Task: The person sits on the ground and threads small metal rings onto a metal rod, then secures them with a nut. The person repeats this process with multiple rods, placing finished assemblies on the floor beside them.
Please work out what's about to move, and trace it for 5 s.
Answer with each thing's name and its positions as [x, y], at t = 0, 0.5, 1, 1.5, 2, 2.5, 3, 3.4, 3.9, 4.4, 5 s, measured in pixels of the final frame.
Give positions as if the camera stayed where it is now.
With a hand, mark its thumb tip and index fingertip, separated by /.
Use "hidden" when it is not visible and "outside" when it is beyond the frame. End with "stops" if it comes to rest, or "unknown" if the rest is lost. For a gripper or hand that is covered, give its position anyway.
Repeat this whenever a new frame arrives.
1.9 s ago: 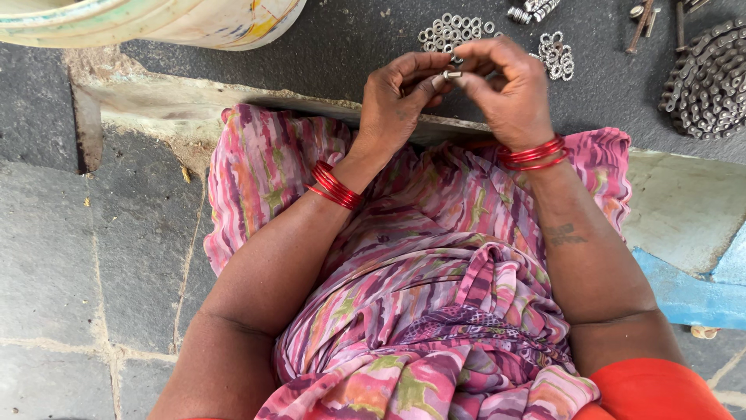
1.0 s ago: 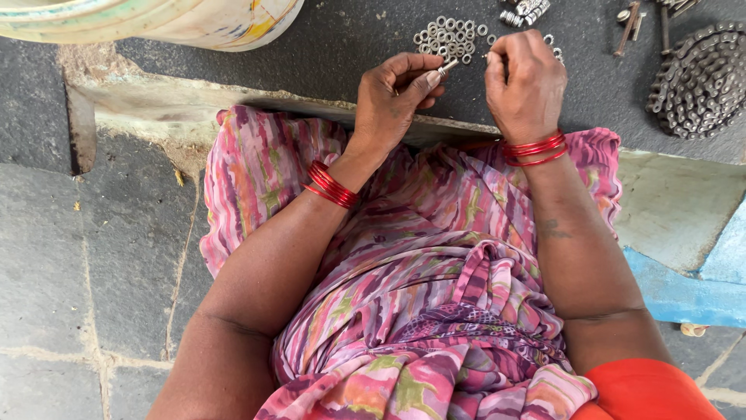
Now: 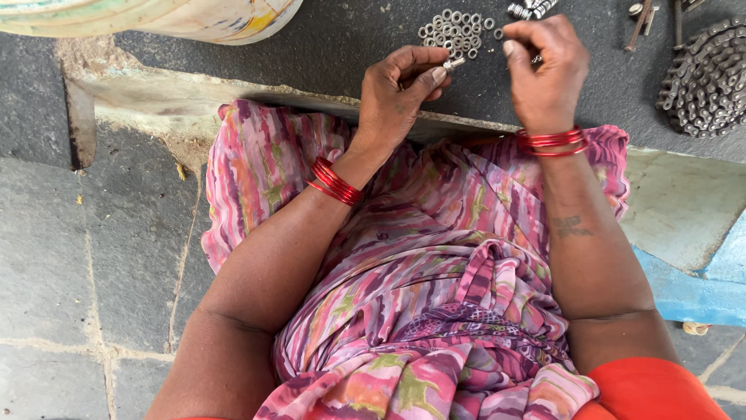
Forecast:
metal bolt for stacking rings: [452, 64] [451, 66] [448, 69] [436, 45] [443, 60] [450, 64] [443, 52] [447, 55] stops
small metal ring: [498, 34] [489, 49] [451, 66] hidden hidden hidden hidden hidden hidden hidden hidden
small metal ring: hidden hidden hidden [473, 53] [465, 53] [450, 63] hidden hidden hidden hidden hidden
left hand: [439, 70]/[444, 53] [439, 71]/[444, 60] [441, 71]/[447, 59] [425, 54]/[429, 38] [434, 65]/[437, 54] [437, 68]/[443, 58] [429, 58]/[435, 43] [435, 62]/[440, 51] [434, 64]/[440, 53] stops
right hand: [506, 44]/[507, 27] [495, 51]/[502, 45] [454, 69]/[459, 57] [480, 57]/[488, 50] [467, 57]/[475, 52] [458, 67]/[463, 58] [485, 55]/[484, 35] [483, 49]/[486, 44] [486, 47]/[487, 44] [465, 50]/[466, 49] [462, 58]/[467, 49]

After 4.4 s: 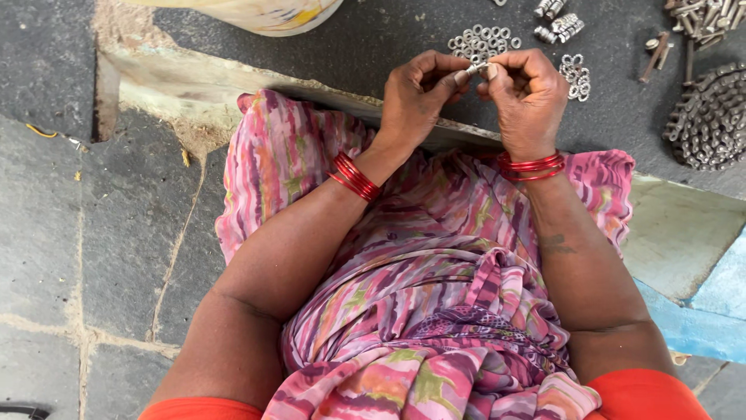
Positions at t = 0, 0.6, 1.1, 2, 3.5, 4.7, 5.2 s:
metal bolt for stacking rings: [473, 70] [482, 69] [482, 74] [487, 77] stops
right hand: [493, 64]/[495, 63] [490, 71]/[496, 63] [480, 82]/[486, 72] [605, 12]/[633, 3] [494, 75]/[496, 65] [494, 74]/[502, 85] [487, 88]/[497, 84]

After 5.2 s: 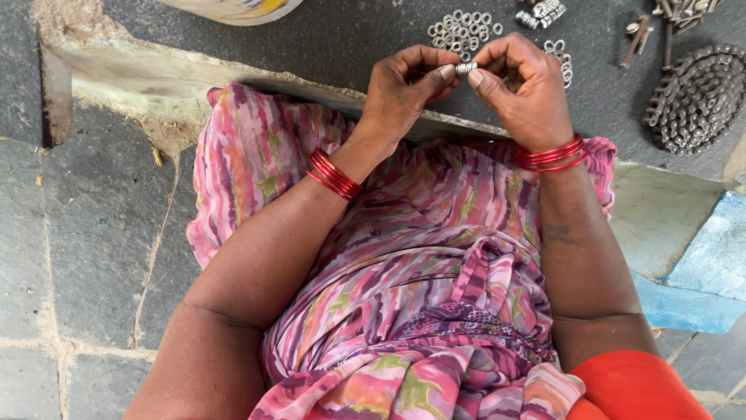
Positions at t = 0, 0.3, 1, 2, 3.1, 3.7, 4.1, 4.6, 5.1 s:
metal bolt for stacking rings: [465, 68] [568, 25] [558, 32] stops
metal bolt for stacking rings: hidden hidden hidden [431, 43] [469, 66] [462, 68] [448, 48] [456, 44] [460, 60]
small metal ring: hidden hidden hidden hidden [481, 55] [467, 64] hidden hidden hidden
left hand: [449, 69]/[455, 57] [445, 62]/[452, 46] [442, 61]/[453, 50] [431, 48]/[436, 36] [459, 75]/[455, 69] [454, 75]/[456, 65] [438, 56]/[442, 38] [439, 57]/[444, 47] [448, 67]/[449, 62]
right hand: [469, 73]/[480, 68] [584, 32]/[583, 25] [669, 43]/[668, 33] [500, 54]/[504, 42] [487, 54]/[494, 45] [469, 77]/[478, 45] [497, 52]/[498, 37] [475, 57]/[474, 47] [473, 56]/[480, 52]

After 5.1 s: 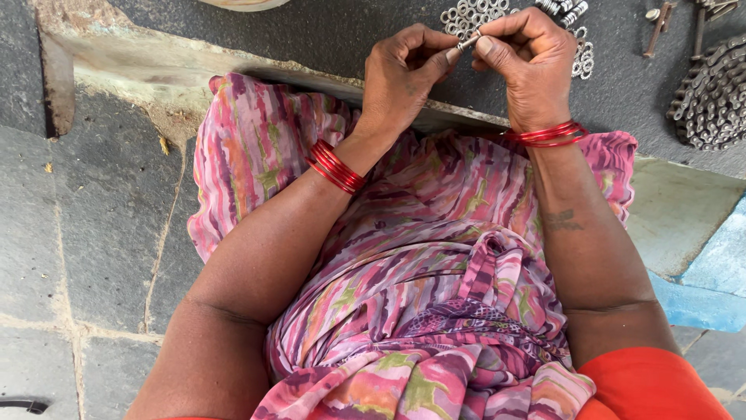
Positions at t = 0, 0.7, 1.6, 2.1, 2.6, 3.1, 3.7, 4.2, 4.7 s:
metal bolt for stacking rings: [466, 43] [453, 29] [459, 34] [465, 41] [459, 20] [442, 11] [463, 40] stops
left hand: [454, 51]/[454, 45] [442, 38]/[444, 22] [444, 45]/[447, 35] [451, 50]/[451, 43] [442, 33]/[444, 25] [429, 23]/[432, 18] [447, 49]/[449, 41] stops
right hand: [480, 39]/[488, 34] [493, 41]/[496, 30] [482, 42]/[484, 39] [485, 30]/[483, 31] [494, 24]/[499, 15] [461, 51]/[462, 40] [484, 42]/[491, 40] [473, 48]/[481, 40] [467, 50]/[482, 38]

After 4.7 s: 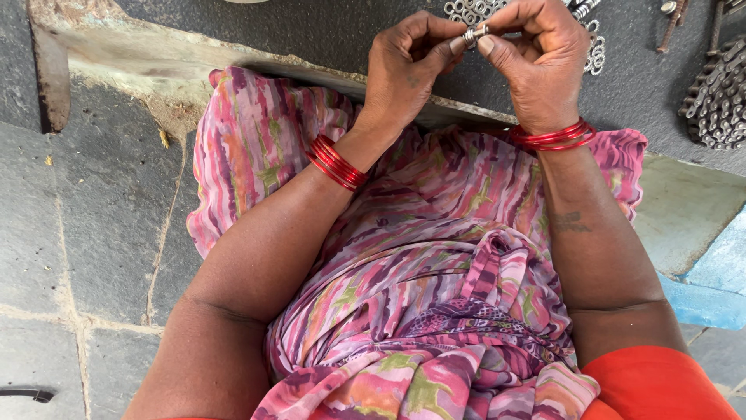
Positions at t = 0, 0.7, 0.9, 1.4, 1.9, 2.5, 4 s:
metal bolt for stacking rings: [474, 34] [469, 16] [473, 20] [477, 27] [471, 27] [474, 29] [491, 27]
small metal ring: hidden hidden hidden [495, 18] [479, 24] [480, 27] hidden
left hand: [460, 40]/[464, 32] [446, 25]/[454, 12] [451, 28]/[457, 16] [459, 37]/[461, 30] [456, 36]/[460, 26] [457, 39]/[460, 32] [467, 46]/[472, 28]
right hand: [479, 39]/[496, 27] [475, 47]/[495, 36] [482, 38]/[495, 36] [503, 17]/[507, 15] [489, 33]/[493, 22] [489, 26]/[494, 19] [538, 5]/[536, 3]

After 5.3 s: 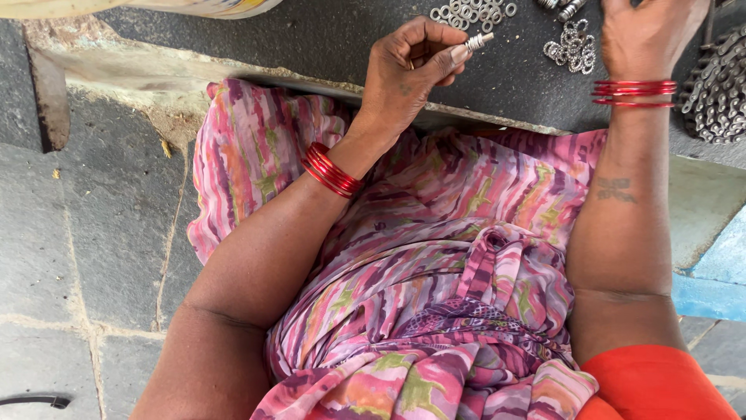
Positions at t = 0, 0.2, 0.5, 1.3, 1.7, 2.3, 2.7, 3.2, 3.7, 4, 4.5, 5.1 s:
metal bolt for stacking rings: [478, 42] [477, 42] [474, 42] [478, 43] [482, 54] [548, 16] [545, 17] [545, 17] [545, 17] [545, 17] hidden hidden
small metal nut: hidden hidden [496, 33] [493, 36] [493, 50] hidden hidden hidden hidden hidden hidden hidden
left hand: [460, 51]/[462, 43] [459, 51]/[461, 45] [458, 52]/[461, 46] [461, 52]/[463, 47] [466, 65]/[468, 54] [464, 60]/[469, 46] [459, 58]/[466, 45] [457, 57]/[465, 47] [456, 55]/[465, 46] [446, 41]/[456, 30] [462, 59]/[464, 48] [455, 50]/[457, 38]

